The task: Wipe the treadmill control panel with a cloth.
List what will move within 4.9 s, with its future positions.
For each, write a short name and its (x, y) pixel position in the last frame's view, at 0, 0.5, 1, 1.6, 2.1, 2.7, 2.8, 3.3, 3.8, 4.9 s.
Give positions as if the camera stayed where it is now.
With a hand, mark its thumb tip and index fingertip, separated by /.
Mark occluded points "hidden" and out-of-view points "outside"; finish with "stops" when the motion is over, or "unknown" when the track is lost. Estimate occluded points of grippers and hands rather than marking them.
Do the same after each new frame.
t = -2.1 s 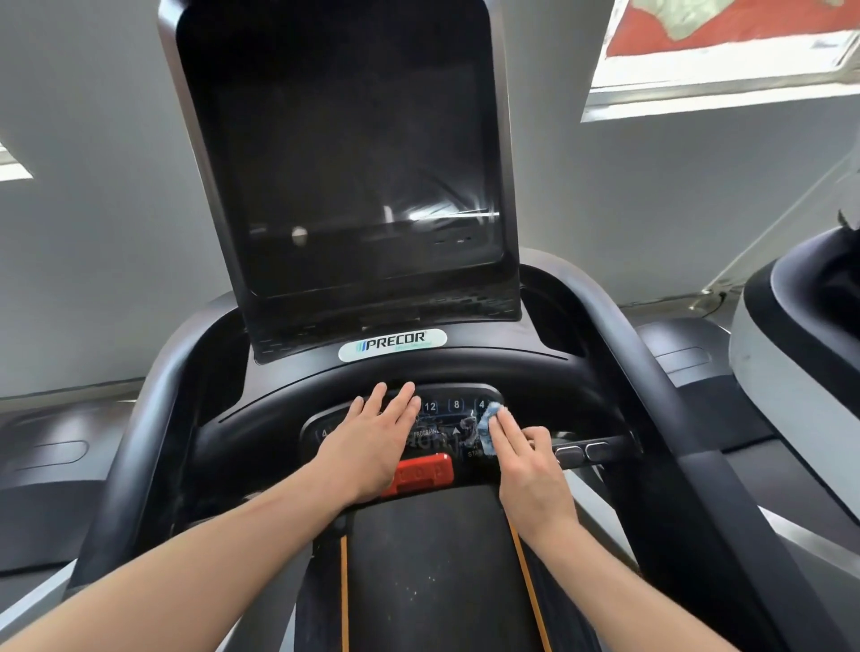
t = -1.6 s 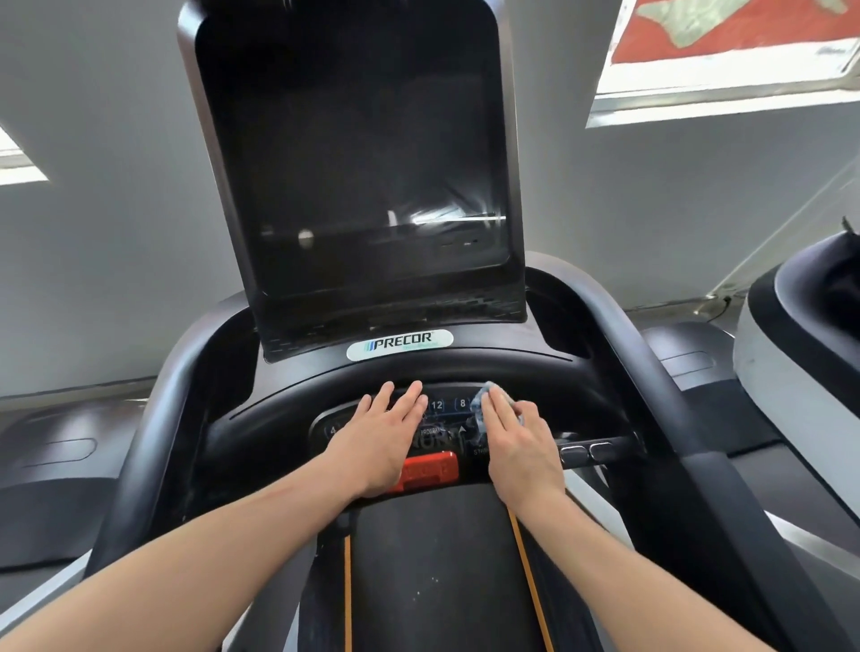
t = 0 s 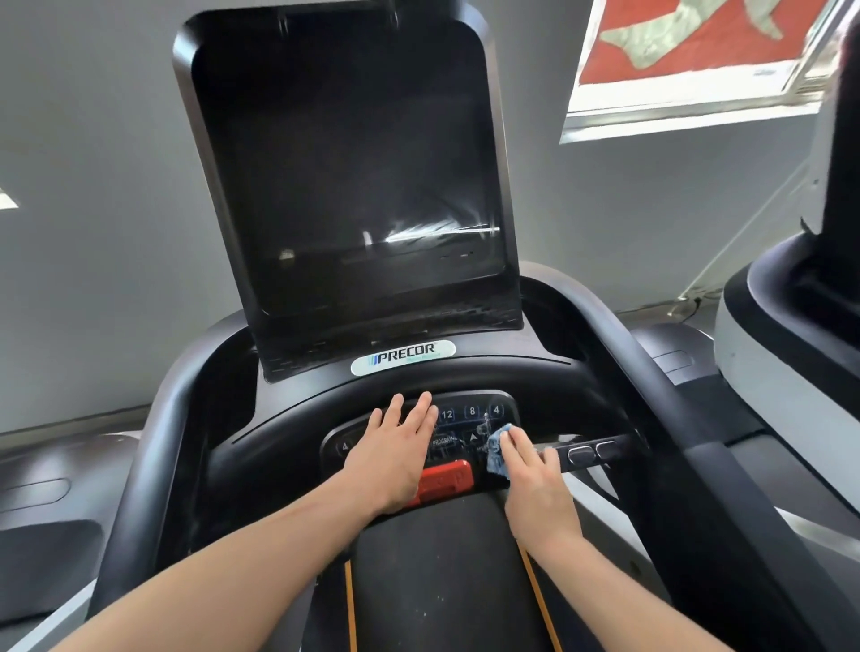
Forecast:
small blue cleaning cloth: (499, 450) (497, 442) (498, 448) (501, 448) (506, 438) (508, 469) (504, 447) (502, 470) (491, 483) (496, 461)
left hand: (401, 458)/(432, 399) (407, 372)/(431, 357) (411, 379)/(431, 358) stops
right hand: (518, 510)/(506, 445) (520, 498)/(508, 437) (509, 496)/(505, 441) (507, 493)/(510, 441) (516, 478)/(518, 433) (518, 504)/(514, 459) (515, 484)/(514, 442) (514, 507)/(516, 461) (504, 515)/(502, 468) (502, 498)/(510, 454)

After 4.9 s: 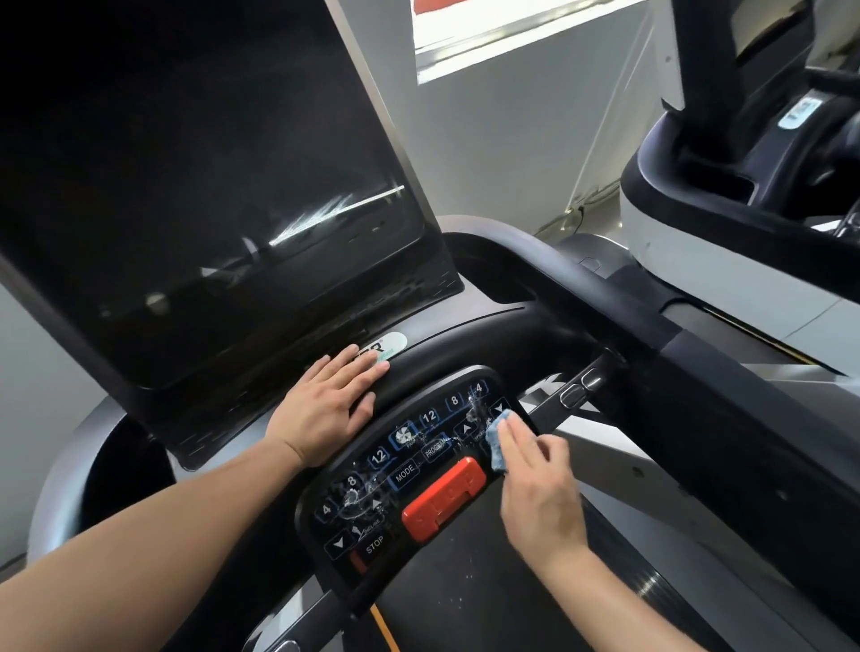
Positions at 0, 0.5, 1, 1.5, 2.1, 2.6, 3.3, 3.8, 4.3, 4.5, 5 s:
small blue cleaning cloth: (497, 441) (500, 437) (504, 419) (496, 415) (463, 421) (460, 411) (469, 378) (460, 375) (464, 378) (448, 397) (430, 402)
right hand: (518, 476)/(508, 427) (526, 465)/(515, 424) (523, 448)/(511, 409) (514, 440)/(500, 402) (491, 447)/(473, 409) (486, 433)/(468, 397) (493, 399)/(471, 365) (492, 387)/(467, 363) (491, 397)/(465, 375) (479, 410)/(448, 387) (461, 410)/(435, 398)

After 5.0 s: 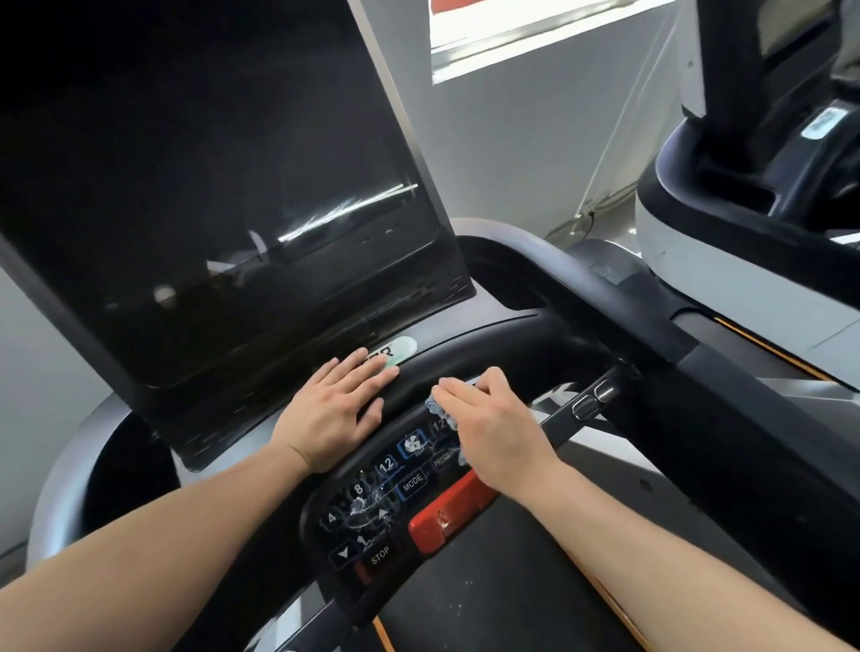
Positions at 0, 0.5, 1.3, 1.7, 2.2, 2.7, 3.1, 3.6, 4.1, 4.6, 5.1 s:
small blue cleaning cloth: (441, 410) (431, 418) (433, 441) (471, 400) (445, 394) (432, 427) (443, 444) (459, 448) (472, 458) (476, 465) (468, 465)
right hand: (473, 419)/(446, 406) (462, 428)/(436, 405) (451, 467)/(426, 436) (486, 418)/(473, 393) (471, 404)/(447, 388) (458, 435)/(437, 413) (462, 455)/(445, 433) (478, 451)/(461, 431) (491, 456)/(472, 451) (494, 462)/(477, 460) (482, 468)/(470, 464)

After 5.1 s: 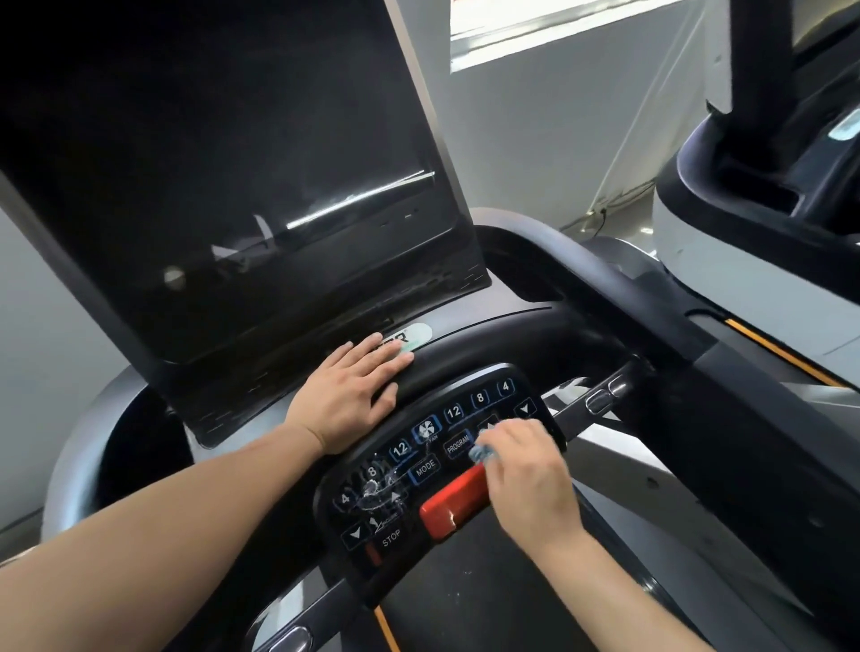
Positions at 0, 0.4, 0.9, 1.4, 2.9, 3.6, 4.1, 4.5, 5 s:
small blue cleaning cloth: (481, 453) (439, 488) (450, 481) (461, 449) (387, 414) (385, 441) (401, 440) (441, 435) (449, 456)
right hand: (496, 457)/(483, 452) (451, 493)/(445, 503) (464, 487)/(454, 496) (478, 466)/(467, 442) (409, 426)/(398, 420) (412, 460)/(388, 424) (430, 464)/(403, 429) (468, 457)/(446, 420) (463, 472)/(439, 455)

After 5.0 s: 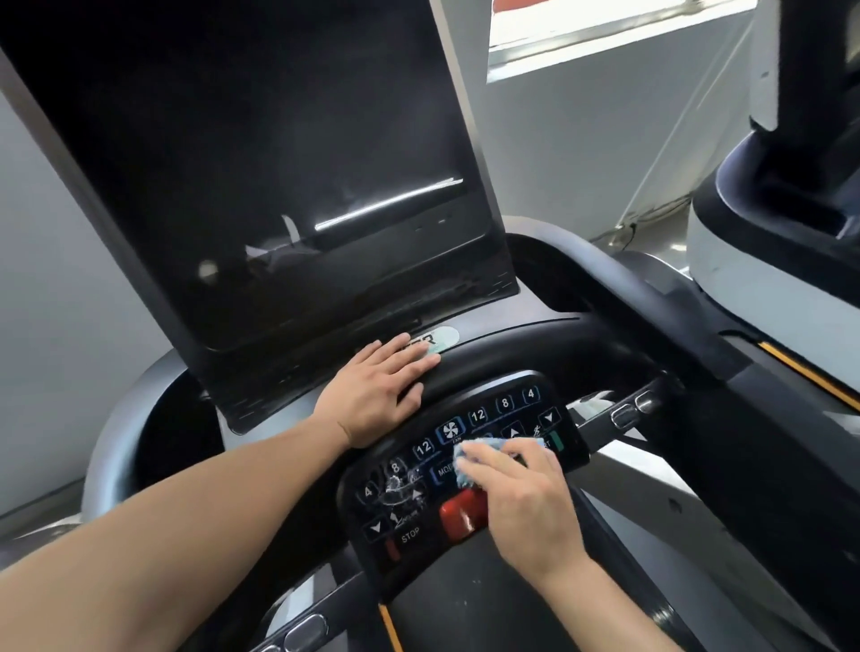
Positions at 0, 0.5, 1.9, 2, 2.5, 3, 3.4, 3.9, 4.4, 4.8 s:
small blue cleaning cloth: (472, 460) (462, 474) (461, 459) (455, 456) (409, 448) (392, 471) (414, 461) (409, 466) (425, 450) (397, 425)
left hand: (418, 384)/(432, 353) (418, 384)/(432, 353) (417, 385)/(431, 353) (418, 385)/(431, 353) (416, 385)/(430, 354) (416, 386)/(430, 355) (417, 385)/(431, 354) (417, 385)/(431, 355) (423, 434)/(428, 405) (458, 465)/(437, 443)
right hand: (485, 477)/(462, 458) (471, 499)/(453, 503) (472, 427)/(461, 403) (466, 427)/(445, 410) (428, 462)/(418, 447) (408, 479)/(396, 469) (433, 452)/(415, 441) (421, 452)/(400, 429) (433, 433)/(401, 391) (389, 374)/(379, 371)

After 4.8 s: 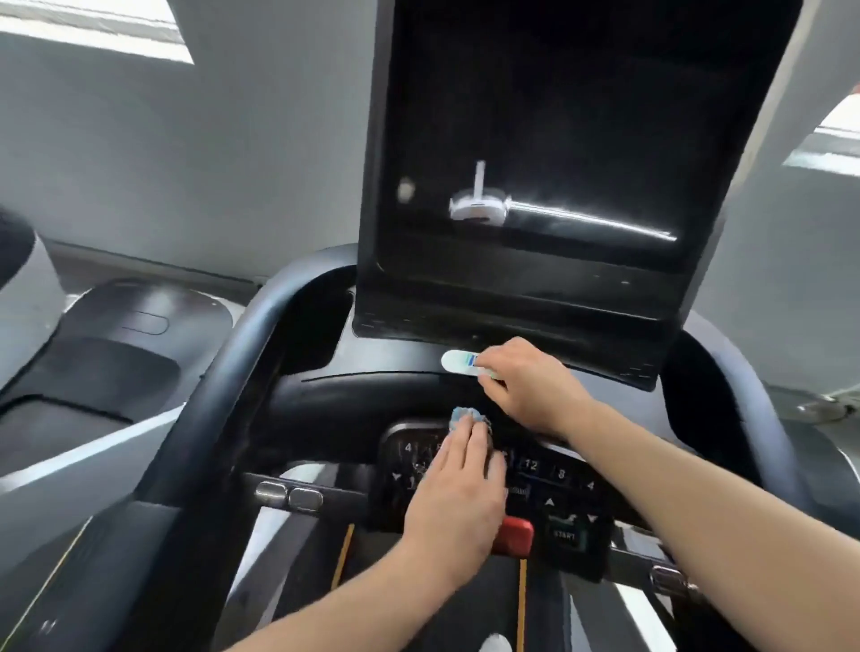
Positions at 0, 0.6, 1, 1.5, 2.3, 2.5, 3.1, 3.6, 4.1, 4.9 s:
small blue cleaning cloth: (465, 419) (451, 432) (442, 440) (432, 453) (431, 485) (430, 477) (420, 464) (423, 491) (425, 462) (405, 481)
left hand: (488, 488)/(484, 458) (460, 450)/(462, 420) (426, 435)/(428, 408) (408, 466)/(410, 410) (426, 521)/(431, 475) (431, 510)/(431, 468) (419, 494)/(420, 457) (429, 521)/(425, 483) (427, 490)/(425, 456) (398, 495)/(363, 468)
right hand: (487, 378)/(480, 368) (476, 393)/(462, 363) stops

